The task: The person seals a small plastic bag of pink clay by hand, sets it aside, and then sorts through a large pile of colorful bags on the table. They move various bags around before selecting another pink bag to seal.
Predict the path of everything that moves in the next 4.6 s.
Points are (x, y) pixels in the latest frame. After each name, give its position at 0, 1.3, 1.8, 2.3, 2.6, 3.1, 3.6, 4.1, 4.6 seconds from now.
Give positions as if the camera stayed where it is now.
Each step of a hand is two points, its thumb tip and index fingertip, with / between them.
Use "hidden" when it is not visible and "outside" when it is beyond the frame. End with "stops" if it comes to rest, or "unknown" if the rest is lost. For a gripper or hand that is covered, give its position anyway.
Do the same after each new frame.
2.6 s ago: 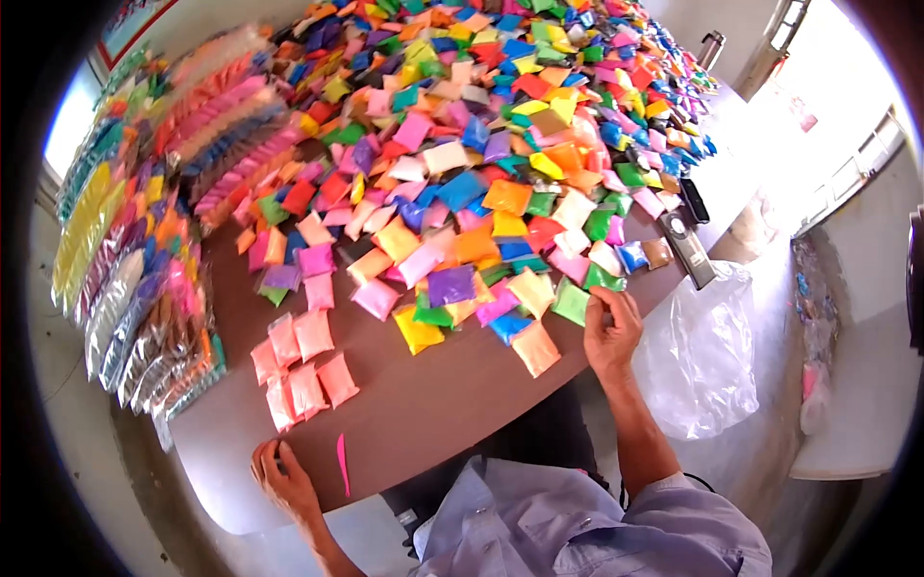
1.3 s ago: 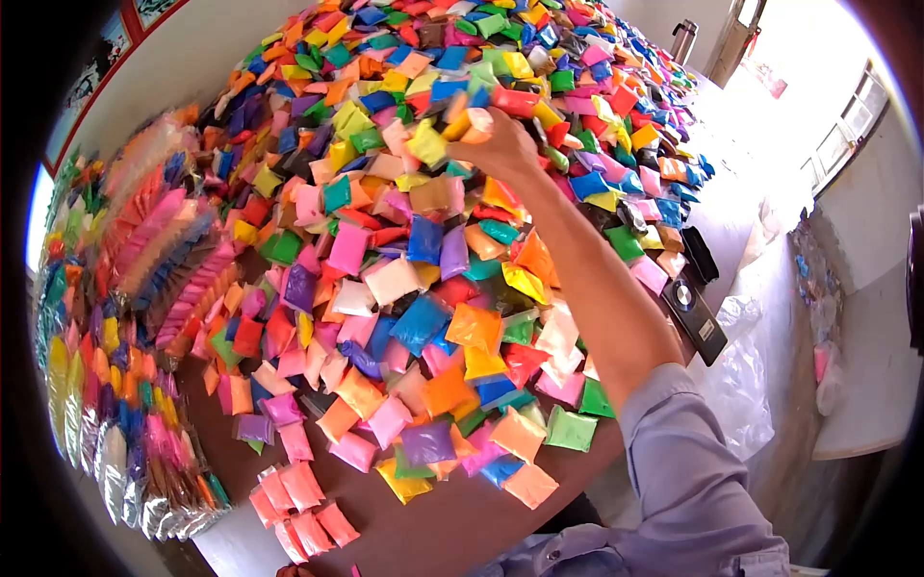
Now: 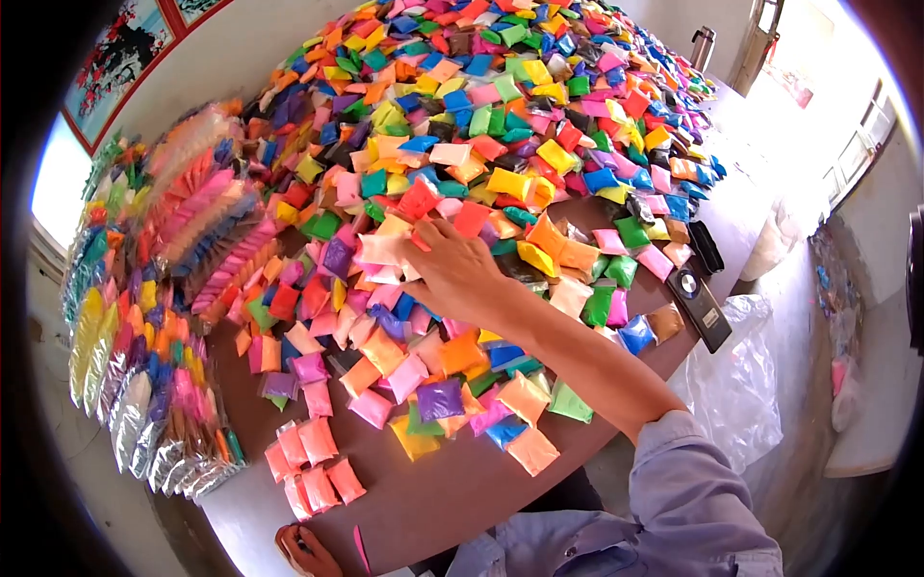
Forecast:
right hand: (411, 288)/(401, 250) (504, 154)/(545, 127) unknown

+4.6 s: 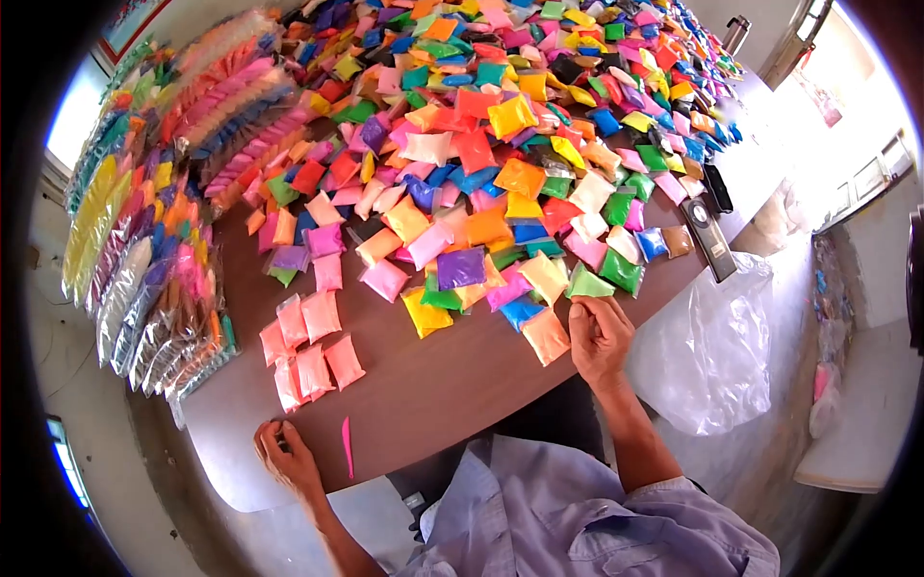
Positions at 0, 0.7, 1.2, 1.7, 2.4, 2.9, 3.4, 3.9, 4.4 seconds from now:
peach-orange clay bag: (546, 336) (546, 336) (546, 336) (546, 336) (546, 336) (546, 336) (546, 336) (539, 334) (540, 313)
right hand: (577, 306)/(578, 301) (576, 304)/(576, 298) (564, 290)/(567, 288) (470, 201)/(499, 197) (529, 196)/(530, 207) (532, 204)/(528, 214) (560, 251)/(560, 247) (540, 355)/(547, 341) (547, 335)/(551, 322)

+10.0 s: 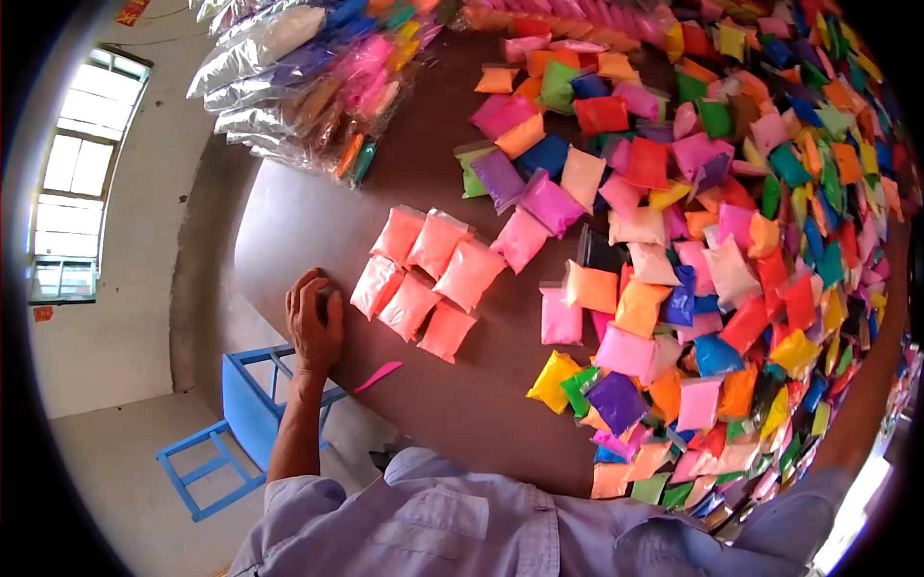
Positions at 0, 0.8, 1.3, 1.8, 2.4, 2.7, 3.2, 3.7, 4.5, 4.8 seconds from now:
light peach clay bag: hidden (458, 365) (562, 413) (735, 440) (724, 433) stops
left hand: (333, 295)/(322, 281) (328, 298)/(319, 285) (328, 298)/(321, 288) (325, 300)/(319, 293) (328, 293)/(322, 284) (333, 261)/(327, 246) (831, 184)/(802, 161) (850, 140)/(814, 105) (832, 77)/(838, 69) (812, 80)/(825, 72)
right hand: (897, 206)/(903, 193) (447, 396)/(469, 357) (537, 422)/(558, 398) (719, 449)/(747, 448) (693, 458)/(727, 445) (696, 491)/(726, 488) (660, 503)/(696, 500) (663, 501)/(691, 495) (681, 503)/(692, 496) (691, 503)/(702, 496)

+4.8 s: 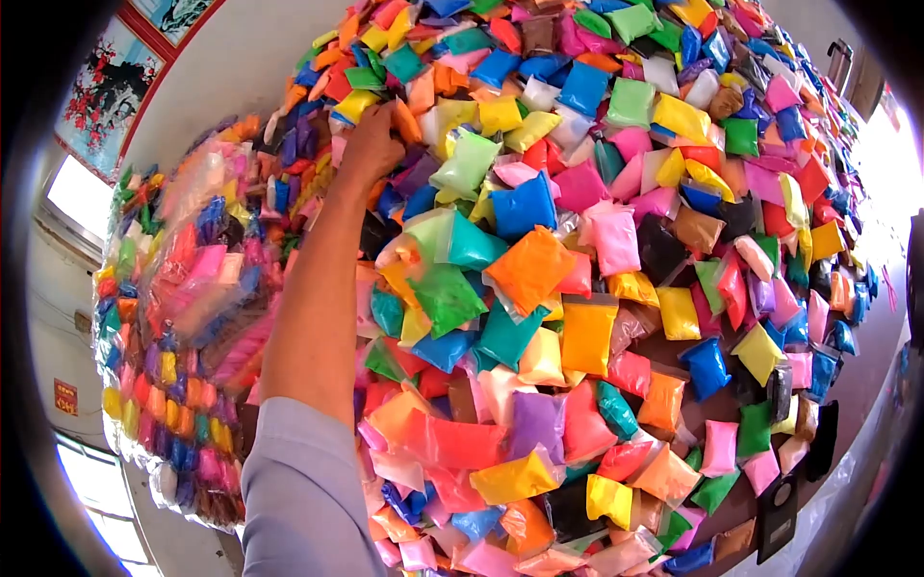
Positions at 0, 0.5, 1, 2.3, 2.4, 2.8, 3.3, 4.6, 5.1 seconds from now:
salmon-pink clay bag: hidden (282, 366) outside outside outside outside outside outside outside
left hand: (393, 139)/(398, 108) (266, 370)/(275, 342) outside/(298, 574) outside outside outside outside outside outside

